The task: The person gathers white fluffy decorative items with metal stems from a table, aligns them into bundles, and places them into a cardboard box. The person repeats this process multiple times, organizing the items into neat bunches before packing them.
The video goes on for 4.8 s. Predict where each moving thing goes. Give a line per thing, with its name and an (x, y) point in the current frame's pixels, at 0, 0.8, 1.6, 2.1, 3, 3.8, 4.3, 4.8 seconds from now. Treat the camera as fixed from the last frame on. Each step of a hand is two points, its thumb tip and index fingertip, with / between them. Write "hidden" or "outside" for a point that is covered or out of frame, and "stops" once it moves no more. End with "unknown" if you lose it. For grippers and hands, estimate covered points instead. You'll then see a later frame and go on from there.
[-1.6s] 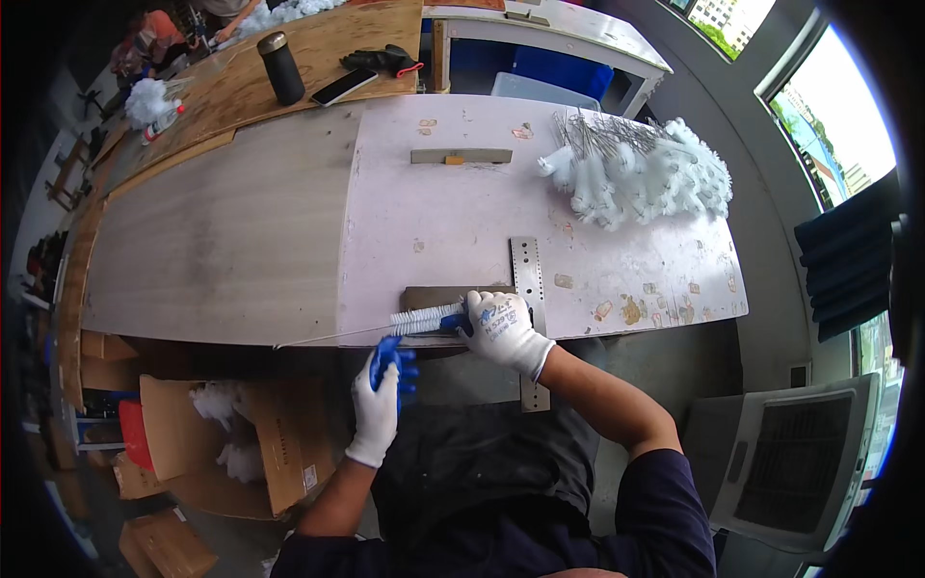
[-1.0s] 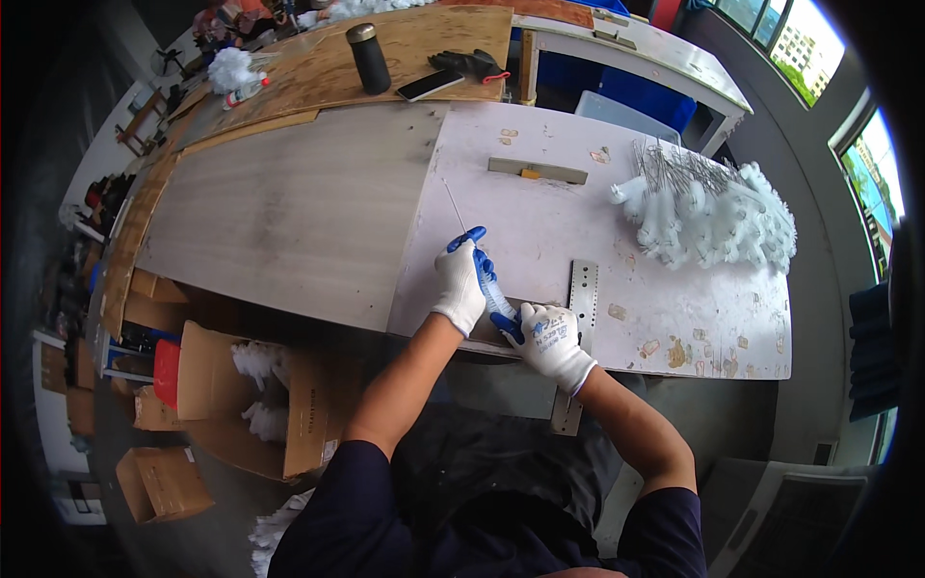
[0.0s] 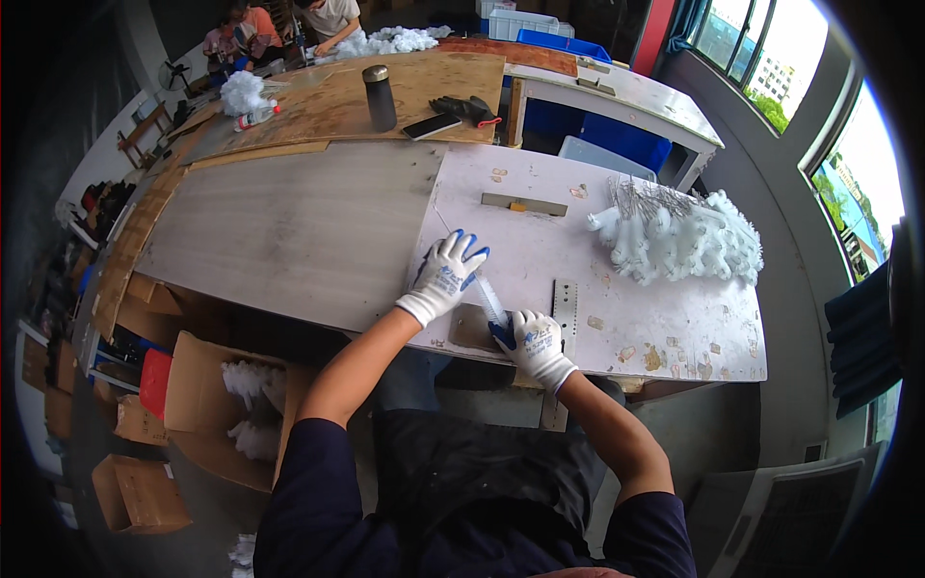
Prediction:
single white bristle brush with wire stem: (486, 292) (486, 292) (489, 291) (488, 256) (598, 319) (612, 361) hidden hidden
large bundle of white wire-stem brushes: (661, 234) (661, 234) (661, 234) (661, 234) (667, 266) (657, 295) (653, 304) (650, 308)
left hand: (469, 273)/(484, 253) (482, 264)/(483, 245) (473, 260)/(472, 245) (488, 199)/(499, 179) (603, 274)/(631, 261) (604, 311)/(623, 298) (613, 296)/(648, 275) (598, 297)/(622, 266)
right hand: (495, 332)/(515, 325) (496, 329)/(516, 324) (561, 316)/(580, 295) (719, 216)/(736, 212) (704, 247)/(701, 241) (668, 233)/(690, 226) (655, 255)/(665, 266) (648, 263)/(656, 274)

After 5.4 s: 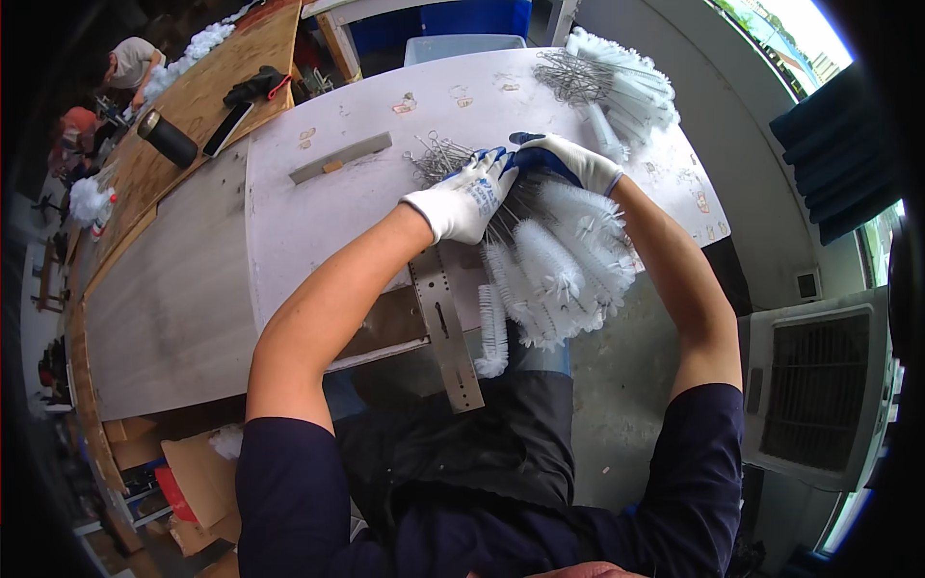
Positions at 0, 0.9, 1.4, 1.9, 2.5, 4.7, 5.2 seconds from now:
large bundle of white wire-stem brushes: (542, 238) (574, 198) (573, 198) (590, 161) (492, 118) (587, 148) (519, 137)
left hand: (480, 215)/(508, 165) (518, 222)/(516, 164) (523, 236)/(503, 174) (543, 222)/(521, 140) (497, 202)/(455, 152) (510, 233)/(482, 167) (500, 228)/(496, 216)
right hand: (531, 174)/(508, 154) (611, 333)/(590, 330) (531, 217)/(504, 209) (528, 209)/(521, 197) (476, 213)/(480, 199) (499, 232)/(499, 209) (486, 236)/(484, 211)

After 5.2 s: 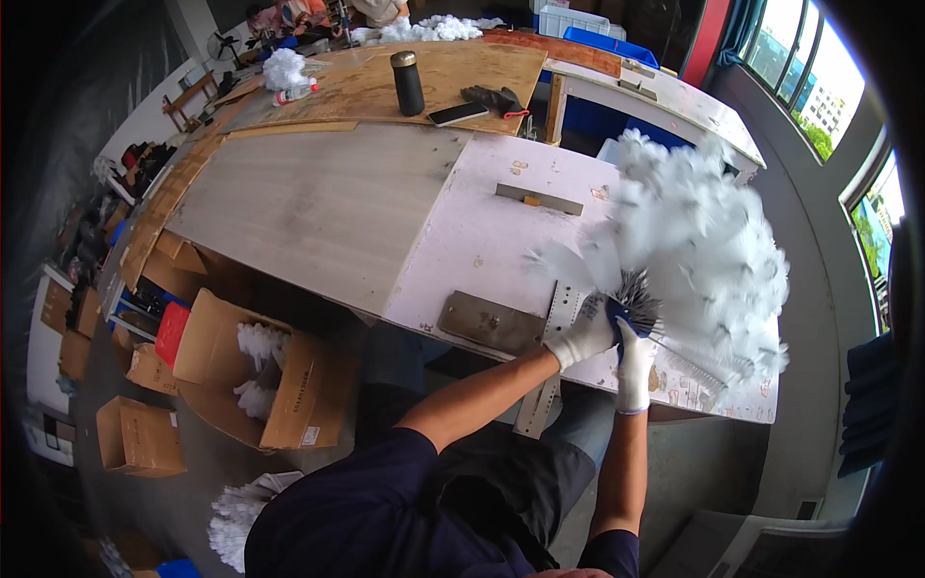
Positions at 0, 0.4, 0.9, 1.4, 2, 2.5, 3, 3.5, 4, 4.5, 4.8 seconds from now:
large bundle of white wire-stem brushes: (672, 260) (609, 238) (665, 279) (658, 265) (651, 266) (653, 270) (657, 280) (657, 281) (655, 280) (645, 290) (641, 298)
left hand: (627, 317)/(628, 307) (614, 311)/(616, 293) (598, 326)/(600, 313) (605, 322)/(604, 298) (615, 349)/(613, 341) (606, 318)/(606, 290) (602, 322)/(601, 297) (601, 328)/(609, 318) (627, 361)/(609, 309) (602, 340)/(647, 336) (613, 369)/(668, 372)
right hand: (613, 318)/(620, 300) (603, 308)/(616, 297) (599, 325)/(609, 305) (603, 314)/(618, 295) (604, 331)/(605, 320) (623, 322)/(617, 309) (629, 319)/(619, 312) (630, 322)/(621, 315) (624, 327)/(617, 316) (631, 346)/(612, 338) (618, 380)/(607, 366)

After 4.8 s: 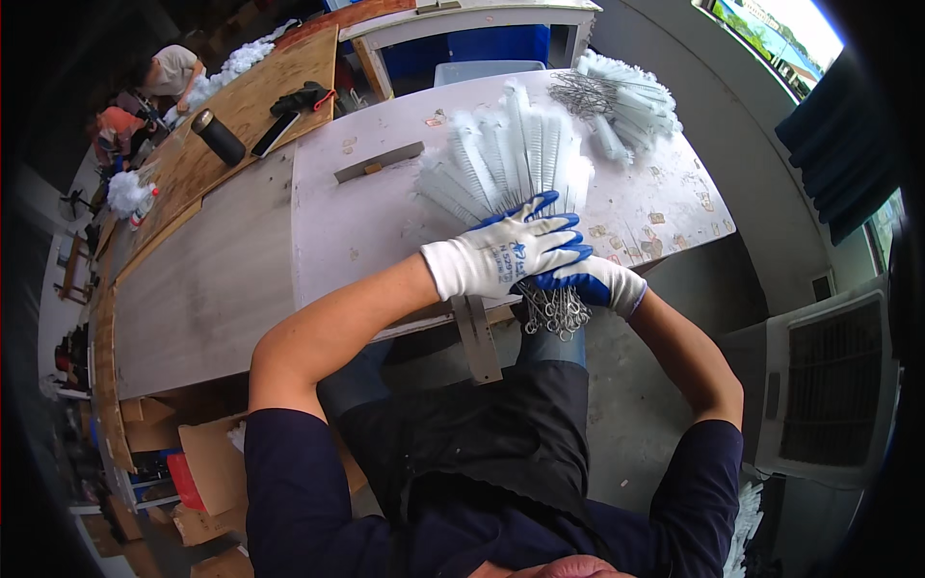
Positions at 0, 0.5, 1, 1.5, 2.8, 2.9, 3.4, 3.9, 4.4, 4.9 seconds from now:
large bundle of white wire-stem brushes: (517, 195) (516, 208) (482, 165) (473, 160) (489, 154) (488, 156) (492, 163) (441, 182) (356, 282) (270, 371)
left hand: (529, 276)/(583, 248) (536, 288)/(589, 257) (520, 164)/(513, 126) (494, 117)/(488, 96) (515, 113)/(500, 93) (515, 119)/(498, 93) (510, 136)/(513, 112) (433, 153)/(425, 112) (376, 270)/(372, 201) (250, 371)/(224, 332)
right hand: (544, 282)/(527, 275) (551, 290)/(530, 286) (560, 187)/(565, 149) (460, 169)/(483, 118) (482, 170)/(495, 125) (481, 172)/(495, 126) (478, 185)/(497, 129) (432, 223)/(465, 108) (383, 303)/(358, 220) (329, 327)/(304, 216)

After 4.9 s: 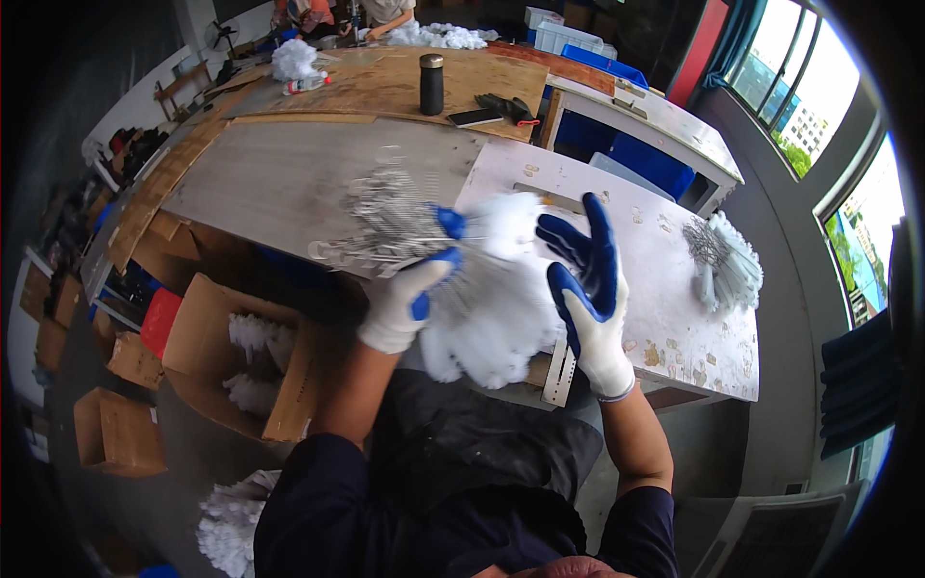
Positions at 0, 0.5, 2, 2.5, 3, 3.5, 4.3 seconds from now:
large bundle of white wire-stem brushes: (455, 275) (237, 417) (261, 455) (265, 483) (236, 471) (224, 393) (199, 349)
left hand: (440, 262)/(436, 218) (242, 392)/(215, 383) (272, 428)/(252, 408) (262, 453)/(239, 437) (203, 442)/(196, 441) (186, 398)/(181, 393) (219, 316)/(208, 309)
right hand: (559, 274)/(595, 200) (539, 344)/(558, 305) (523, 353)/(538, 318) (526, 351)/(537, 320) (514, 325)/(514, 302) (334, 266)/(318, 231) (313, 253)/(289, 222)

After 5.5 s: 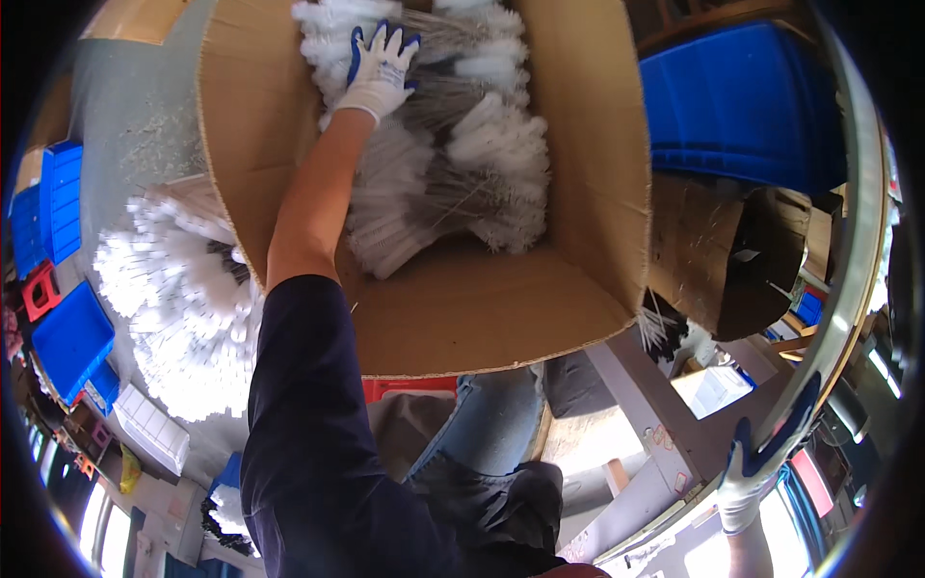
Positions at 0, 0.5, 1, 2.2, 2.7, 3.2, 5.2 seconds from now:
large bundle of white wire-stem brushes: (383, 51) (379, 42) (572, 123) hidden hidden hidden hidden
small bundle of white wire-stem brushes: (632, 569) (632, 569) (632, 569) (630, 572) (630, 551) (628, 562) (653, 564)
left hand: (410, 84)/(416, 41) (404, 79)/(412, 35) (544, 253)/(544, 233) (599, 502)/(625, 499) (599, 510)/(620, 505) (622, 545)/(640, 545) (636, 563)/(640, 554)
right hand: (749, 423)/(811, 393) (747, 421)/(809, 387) (724, 415)/(785, 389) (634, 562)/(640, 572) (646, 543)/(647, 546) (628, 548)/(636, 553) (597, 574)/(599, 577)

